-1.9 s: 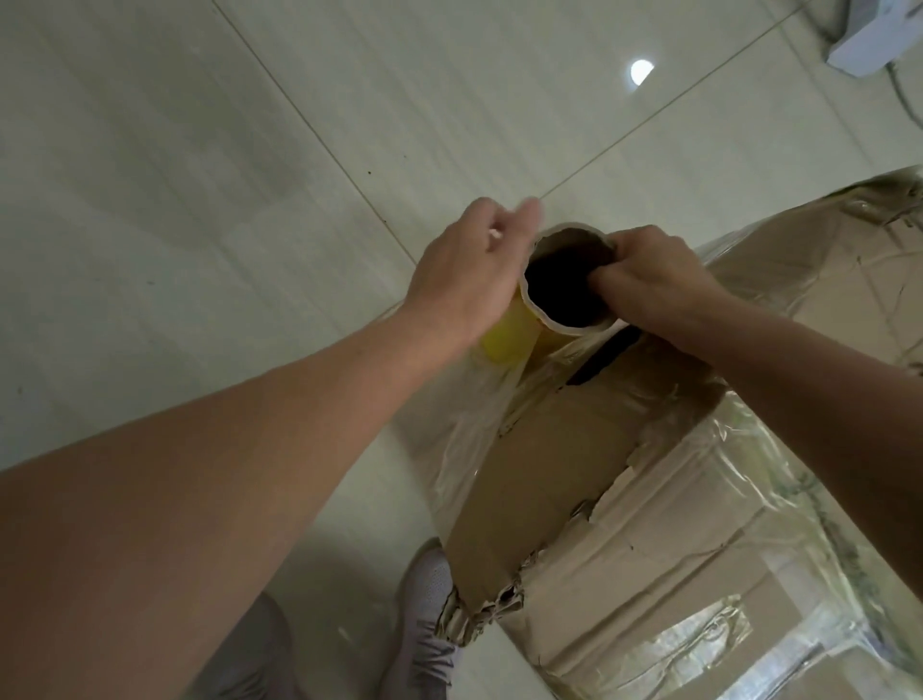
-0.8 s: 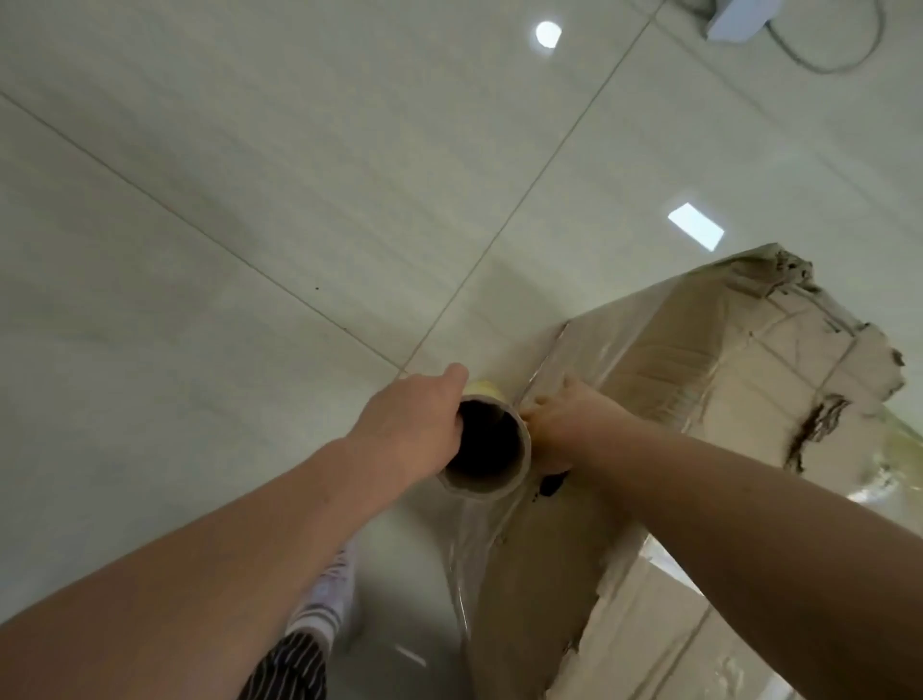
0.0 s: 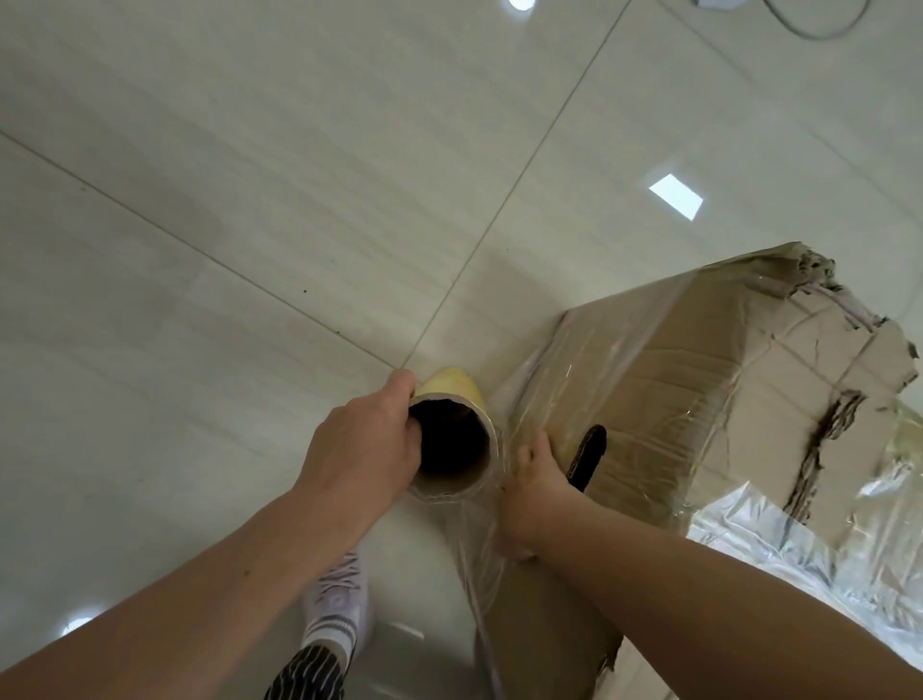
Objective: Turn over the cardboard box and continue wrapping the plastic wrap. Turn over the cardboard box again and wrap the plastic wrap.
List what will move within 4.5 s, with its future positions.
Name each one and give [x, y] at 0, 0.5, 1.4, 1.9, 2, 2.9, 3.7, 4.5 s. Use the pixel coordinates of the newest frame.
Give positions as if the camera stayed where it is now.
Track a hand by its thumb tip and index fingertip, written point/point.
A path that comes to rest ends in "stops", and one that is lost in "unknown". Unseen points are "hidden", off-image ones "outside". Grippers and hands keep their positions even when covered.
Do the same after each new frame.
yellow roll of plastic wrap: [450, 434] [479, 425] [537, 351] [563, 345] [562, 345] [557, 324] [511, 323] [511, 323]
left hand: [407, 401]/[411, 394] [435, 386]/[434, 385] [506, 323]/[498, 308] [533, 323]/[517, 326] [538, 322]/[521, 327] [562, 289]/[510, 286] [547, 325]/[509, 279] outside
right hand: [500, 530]/[503, 481] [504, 549]/[495, 511] [530, 308]/[515, 284] [585, 312]/[577, 311] [582, 313]/[575, 307] [574, 297]/[578, 297] [612, 282]/[619, 250] outside

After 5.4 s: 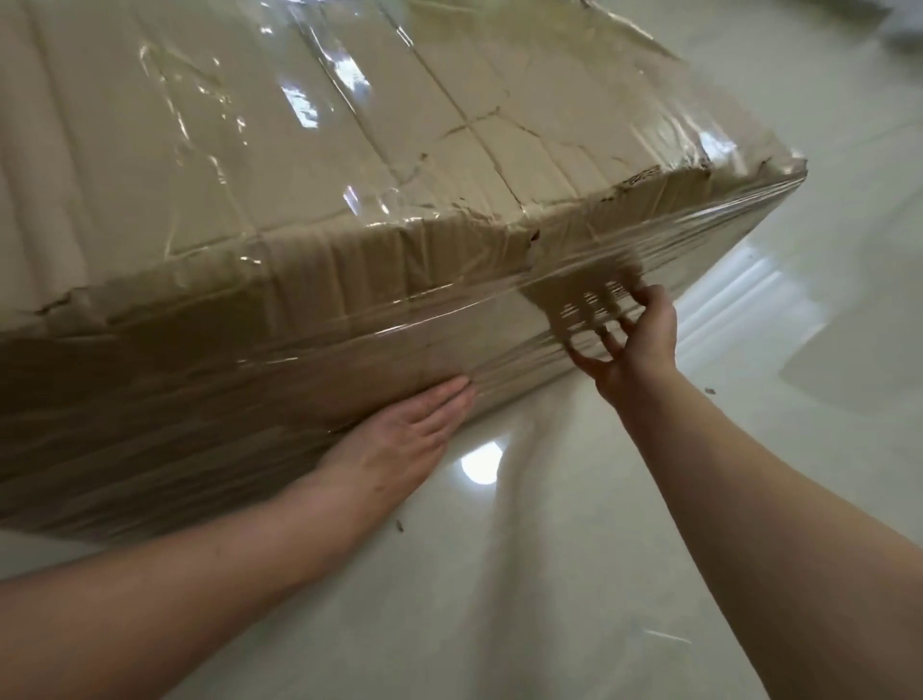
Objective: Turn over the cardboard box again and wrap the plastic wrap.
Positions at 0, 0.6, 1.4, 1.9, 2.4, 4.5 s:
left hand: [438, 441]/[475, 404] [252, 509]/[308, 463] outside outside [22, 429]/[46, 377] [29, 384]/[83, 368]
right hand: [623, 287]/[607, 282] [478, 366]/[470, 346] [104, 588]/[117, 559] outside outside outside

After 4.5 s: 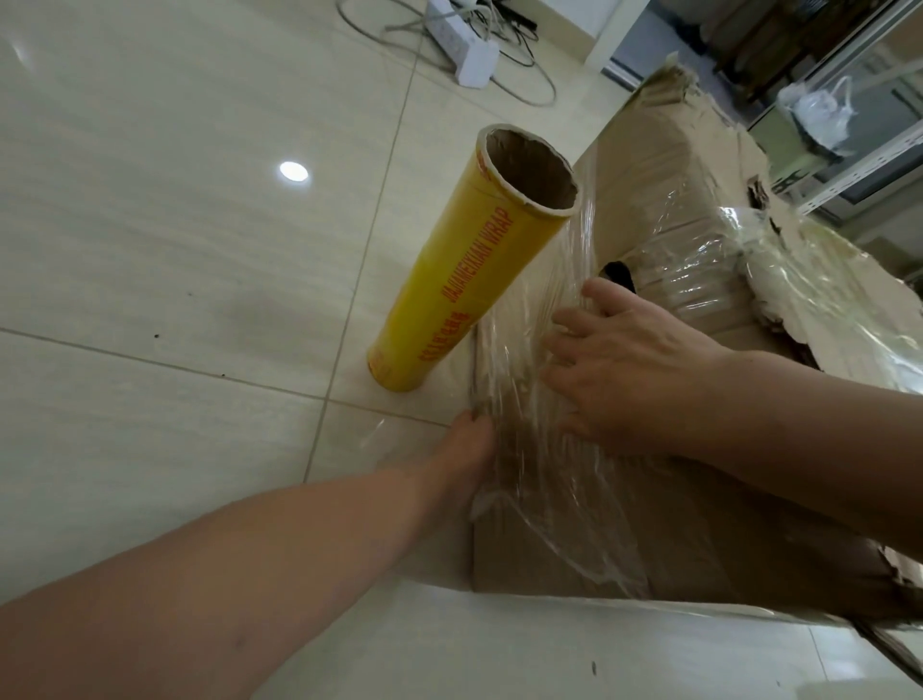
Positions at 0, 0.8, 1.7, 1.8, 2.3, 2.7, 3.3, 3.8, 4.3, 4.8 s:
yellow roll of plastic wrap: [464, 267] [464, 267] [464, 267] [464, 267] [464, 267] [496, 279] [450, 271] [443, 200] [456, 172] [467, 195]
left hand: [499, 418]/[504, 413] [510, 409]/[513, 414] [438, 412]/[419, 450] [410, 231]/[401, 315] outside [568, 95]/[551, 82] [507, 87]/[512, 96] [465, 29]/[461, 1] [462, 24]/[467, 3] [485, 32]/[502, 31]
right hand: [546, 409]/[544, 375] [540, 393]/[520, 356] outside/[799, 318] outside [813, 0]/[741, 67] [608, 161]/[597, 180] [528, 150]/[526, 168] [526, 97]/[525, 95] [513, 48]/[503, 48] [523, 109]/[528, 102]

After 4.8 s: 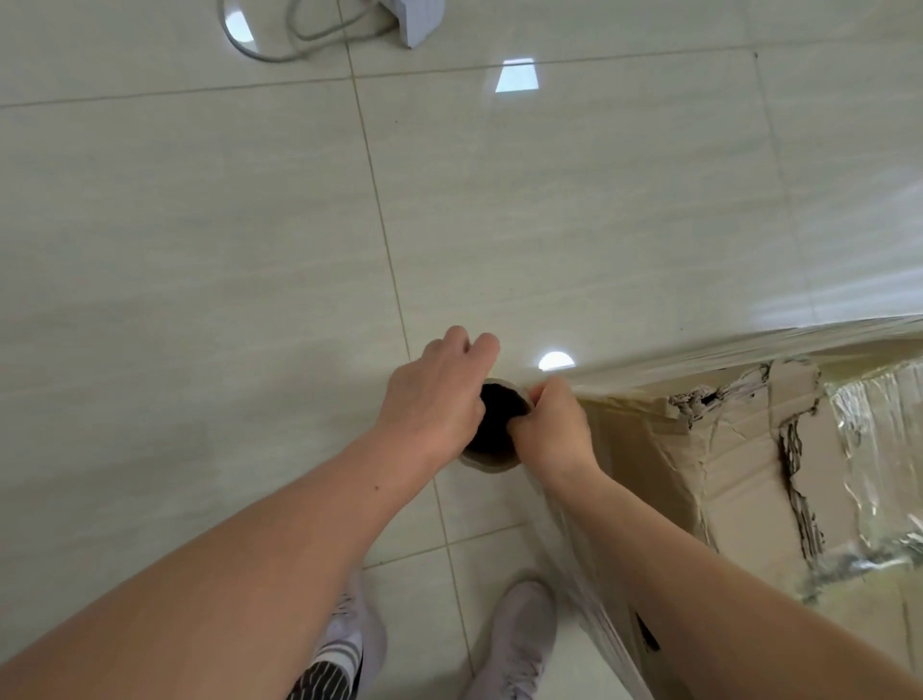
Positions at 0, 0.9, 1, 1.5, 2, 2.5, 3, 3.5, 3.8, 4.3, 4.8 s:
yellow roll of plastic wrap: [493, 424] [496, 350] [496, 348] [524, 295] [549, 284] [561, 290] [625, 259] [600, 278] [645, 269] [684, 282] [669, 284]
left hand: [464, 382]/[478, 358] [446, 318]/[438, 301] [451, 316]/[443, 299] [501, 255]/[499, 232] [542, 230]/[542, 212] [581, 210]/[592, 195] [657, 173]/[671, 155] [651, 159]/[669, 151] [692, 159]/[705, 148] [758, 175]/[771, 167] [789, 182]/[806, 187]
right hand: [524, 418]/[526, 403] [509, 339]/[529, 313] [519, 336]/[533, 310] [566, 237]/[556, 220] [594, 257]/[616, 235] [628, 261]/[641, 246] [704, 183]/[696, 174] [668, 233]/[677, 227] [742, 205]/[743, 194] [773, 229]/[795, 238] [774, 251]/[785, 249]

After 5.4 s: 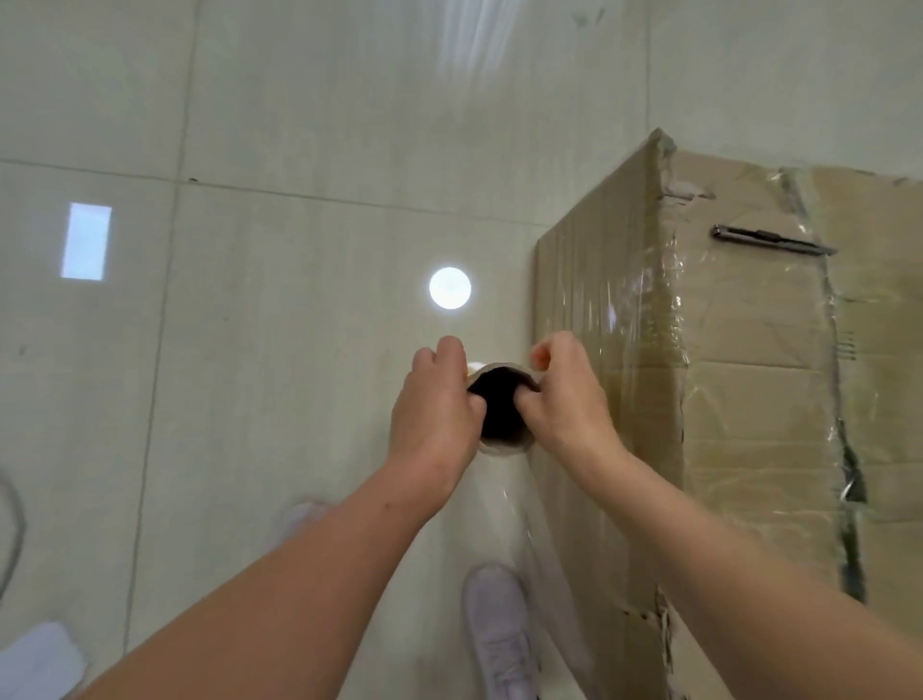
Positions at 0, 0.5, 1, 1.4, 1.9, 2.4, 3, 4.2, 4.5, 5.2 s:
yellow roll of plastic wrap: [500, 406] [496, 383] [519, 375] [497, 309] [498, 313] [498, 296] [539, 284] [493, 260] stops
left hand: [462, 390]/[459, 373] [467, 341]/[472, 322] [489, 329]/[489, 307] [463, 267]/[467, 246] [466, 267]/[460, 250] [466, 262]/[465, 246] [532, 229]/[515, 231] outside/[742, 624] outside outside/[660, 692]
right hand: [527, 384]/[533, 354] [522, 343]/[520, 331] [532, 375]/[554, 365] [526, 261]/[523, 251] [519, 259]/[518, 249] [521, 275]/[531, 262] [570, 264]/[576, 263] [890, 680]/[895, 609] outside outside/[772, 687]

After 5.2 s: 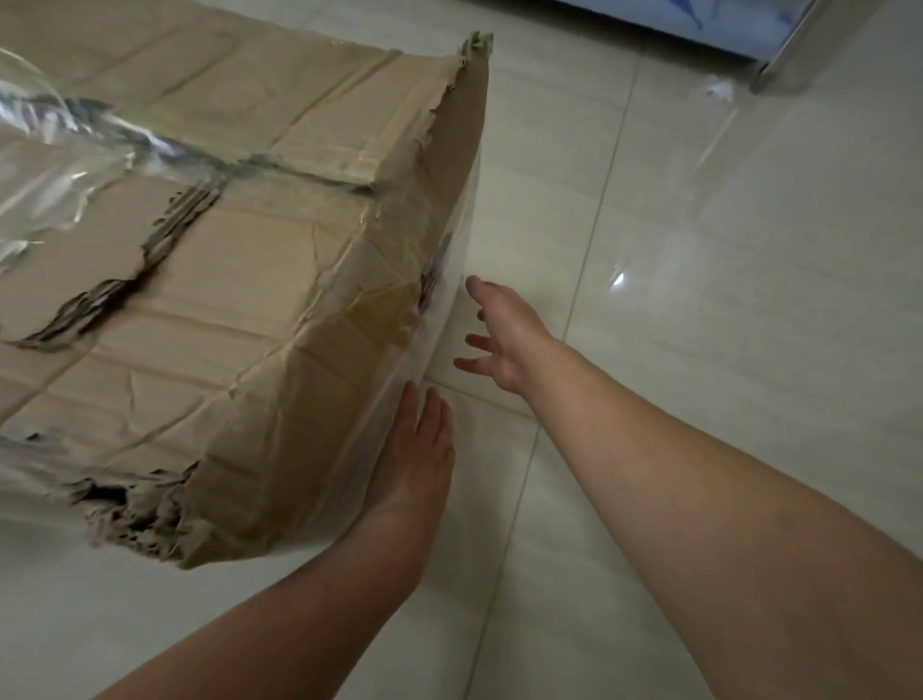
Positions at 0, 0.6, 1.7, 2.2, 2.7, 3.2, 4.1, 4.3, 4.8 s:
left hand: [448, 466]/[460, 416] [375, 529]/[397, 467] [184, 516]/[195, 510] [93, 452]/[137, 445] [12, 407]/[63, 411] outside/[13, 463] [109, 444]/[133, 437] [95, 439]/[126, 438] [104, 446]/[113, 437]
right hand: [467, 282]/[473, 290] [416, 353]/[399, 357] [371, 438]/[350, 436] [270, 616]/[254, 571] [183, 541]/[163, 505] [57, 504]/[5, 468] outside outside outside

